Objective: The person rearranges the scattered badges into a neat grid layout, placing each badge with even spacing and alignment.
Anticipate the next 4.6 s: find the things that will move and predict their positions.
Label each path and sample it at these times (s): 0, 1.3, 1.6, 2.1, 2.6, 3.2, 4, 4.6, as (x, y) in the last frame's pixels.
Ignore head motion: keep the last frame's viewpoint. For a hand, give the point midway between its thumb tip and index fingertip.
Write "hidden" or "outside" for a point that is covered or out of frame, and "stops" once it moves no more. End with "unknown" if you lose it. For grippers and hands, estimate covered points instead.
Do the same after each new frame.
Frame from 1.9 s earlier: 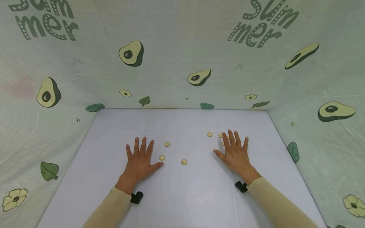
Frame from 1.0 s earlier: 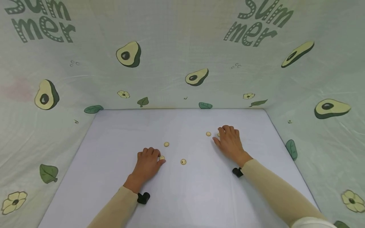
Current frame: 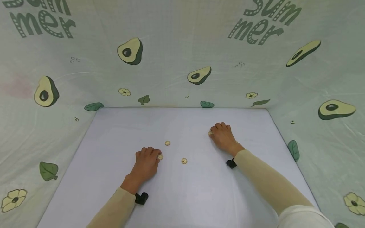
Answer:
round cream badge: (210, 133) (208, 125) stops
right hand: (213, 134) (211, 126) (209, 126) (208, 126) (210, 126) (210, 125) (210, 125) (226, 126)

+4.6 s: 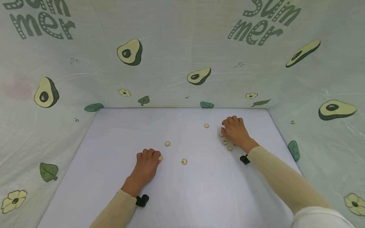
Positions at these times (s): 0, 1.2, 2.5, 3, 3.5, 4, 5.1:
round cream badge: (221, 134) (220, 134) (219, 135) (216, 132) (206, 126) (198, 126) (194, 125)
right hand: (226, 127) (224, 135) (222, 136) (220, 132) (211, 127) (201, 126) (196, 126)

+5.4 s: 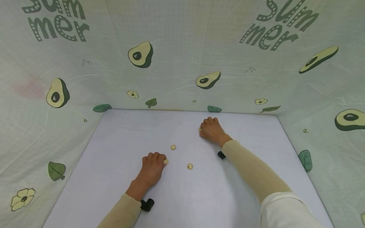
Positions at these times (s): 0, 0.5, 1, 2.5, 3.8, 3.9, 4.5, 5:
round cream badge with dark mark: hidden hidden hidden (232, 147) (226, 144) (225, 142) (216, 134) (206, 130)
right hand: (203, 131) (204, 129) (211, 129) (235, 149) (230, 144) (228, 143) (219, 133) (209, 130)

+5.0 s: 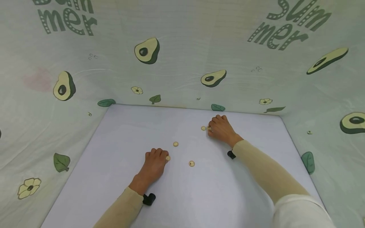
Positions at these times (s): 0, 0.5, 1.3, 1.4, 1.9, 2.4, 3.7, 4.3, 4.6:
round cream badge with dark mark: (209, 129) (196, 126) (190, 127) stops
right hand: (212, 128) (199, 126) (193, 127) (193, 127) (192, 126) (199, 125) (249, 139) (243, 143) (244, 143)

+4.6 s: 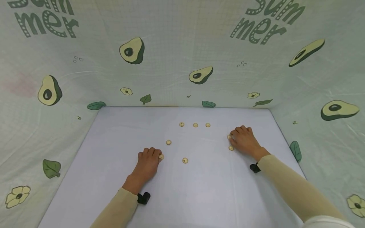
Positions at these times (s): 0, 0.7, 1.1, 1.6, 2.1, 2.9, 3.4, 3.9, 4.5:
round cream badge: (229, 137) (229, 136) (229, 136) (219, 134) (211, 133) stops
right hand: (234, 137) (232, 138) (232, 138) (223, 135) (213, 134) (212, 134) (212, 135) (212, 135) (216, 133)

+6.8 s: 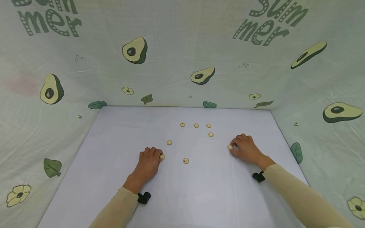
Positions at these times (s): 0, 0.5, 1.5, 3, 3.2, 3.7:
round cream badge: (230, 147) (221, 139) (202, 134) (197, 134) stops
right hand: (233, 149) (225, 141) (205, 135) (200, 135) (200, 135) (202, 132)

